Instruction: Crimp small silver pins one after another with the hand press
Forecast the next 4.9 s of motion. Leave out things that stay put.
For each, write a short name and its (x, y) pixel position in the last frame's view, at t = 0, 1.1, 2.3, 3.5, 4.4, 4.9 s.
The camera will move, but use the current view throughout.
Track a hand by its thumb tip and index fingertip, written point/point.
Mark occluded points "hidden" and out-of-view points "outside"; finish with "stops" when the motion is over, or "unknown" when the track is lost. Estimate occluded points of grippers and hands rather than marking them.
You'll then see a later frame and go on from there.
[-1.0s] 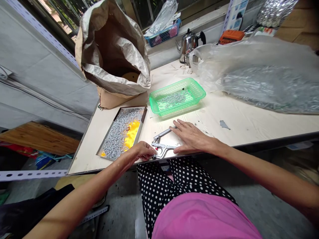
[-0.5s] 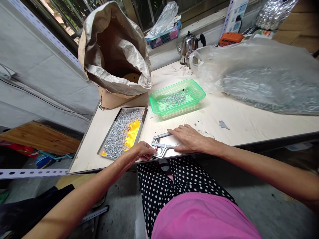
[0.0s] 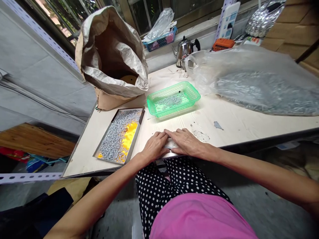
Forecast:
silver hand press pliers: (168, 145) (160, 139) (159, 149) (159, 149) (155, 146) (161, 145)
right hand: (172, 148)/(165, 130) (173, 143)/(174, 133) (147, 121)/(146, 123) (123, 139)/(123, 138) (154, 149)/(151, 146) (168, 147)/(172, 149)

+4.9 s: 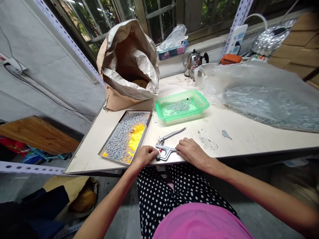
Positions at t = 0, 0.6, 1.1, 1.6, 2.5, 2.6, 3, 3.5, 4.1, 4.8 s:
silver hand press pliers: (167, 149) (167, 150) (167, 150) (168, 150) (176, 150) (177, 148) (163, 146) (159, 147) (158, 146) (167, 144)
left hand: (159, 151)/(157, 157) (165, 157)/(157, 160) (167, 158)/(158, 160) (163, 155)/(157, 160) (178, 150)/(174, 147) (177, 151)/(175, 146) (184, 167)/(182, 153) (189, 171)/(182, 154) (153, 142)/(157, 142) (139, 131)/(142, 134)
right hand: (176, 151)/(179, 153) (178, 151)/(179, 154) (179, 155)/(173, 134) (179, 154)/(178, 142) (181, 149)/(182, 149) (181, 150)/(183, 147) (182, 140)/(184, 140) (156, 148)/(157, 150) (169, 98)/(167, 95) (180, 146)/(176, 150)

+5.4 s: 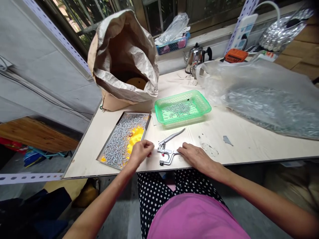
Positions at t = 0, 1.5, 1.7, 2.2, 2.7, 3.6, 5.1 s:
silver hand press pliers: (169, 151) (169, 155) (169, 154) (178, 150) (178, 150) (165, 158) (166, 156)
small silver pin: (154, 148) (162, 163) (162, 161) hidden hidden hidden hidden
left hand: (152, 145)/(153, 147) (163, 162)/(160, 166) (162, 158)/(160, 162) (179, 157)/(178, 144) (180, 153)/(176, 150) (196, 182)/(193, 171) (136, 127)/(137, 129)
right hand: (184, 153)/(181, 155) (181, 159)/(177, 142) (180, 157)/(179, 147) (186, 159)/(184, 147) (183, 152)/(184, 150) (160, 164)/(162, 164) (175, 158)/(175, 161)

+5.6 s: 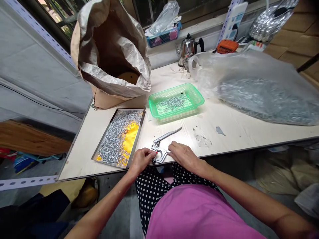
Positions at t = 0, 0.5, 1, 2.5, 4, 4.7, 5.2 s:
left hand: (156, 153)/(155, 156) (158, 153)/(153, 161) (158, 155)/(154, 161) (158, 157)/(153, 161) (180, 160)/(179, 148) (187, 173)/(184, 158) (125, 129)/(127, 134)
right hand: (170, 153)/(171, 154) (170, 152)/(171, 154) (170, 152)/(171, 153) (173, 153)/(172, 139) (178, 143)/(179, 138) (150, 153)/(153, 153) (165, 103)/(163, 97)

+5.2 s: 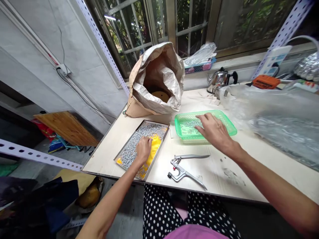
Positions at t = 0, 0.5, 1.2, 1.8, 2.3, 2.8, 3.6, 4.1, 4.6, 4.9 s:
silver hand press pliers: (181, 170) (181, 170) (180, 169) (180, 168) (180, 169) (180, 170) (182, 171) (189, 173) (195, 171) (195, 172)
small silver pin: hidden hidden (171, 171) (172, 173) (172, 173) (173, 176) (173, 177) hidden hidden hidden
left hand: (150, 140)/(151, 144) (151, 138)/(152, 141) (173, 170)/(171, 171) (175, 173)/(172, 175) (173, 172)/(170, 175) (176, 178)/(171, 178) (178, 178)/(171, 179) (192, 178)/(195, 165) (197, 179)/(198, 164) (200, 175)/(194, 173)
right hand: (197, 125)/(195, 119) (190, 177)/(187, 175) (188, 176)/(189, 177) (188, 176)/(188, 176) (191, 175)/(189, 178) (193, 177)/(189, 178) (193, 179)/(189, 158) (193, 178)/(190, 157) (201, 181)/(202, 167) (201, 175)/(202, 177)

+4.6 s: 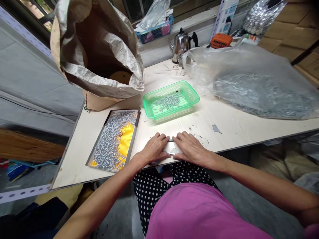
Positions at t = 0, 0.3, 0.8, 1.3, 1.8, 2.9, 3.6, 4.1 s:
silver hand press pliers: (169, 147) (169, 148) (157, 150) (156, 151) (153, 153) (155, 153) (156, 150) (155, 150)
left hand: (171, 154)/(171, 140) (173, 150)/(168, 149) (178, 164)/(176, 151) (182, 172)/(177, 155) (132, 150)/(134, 151) (114, 141)/(116, 143) (148, 154)/(148, 155) (151, 157)/(149, 161)
right hand: (175, 155)/(174, 142) (174, 150)/(175, 151) (173, 141)/(172, 137) (153, 155)/(153, 154) (144, 118)/(143, 120) (164, 154)/(166, 156) (165, 154)/(163, 154) (165, 154)/(164, 155)

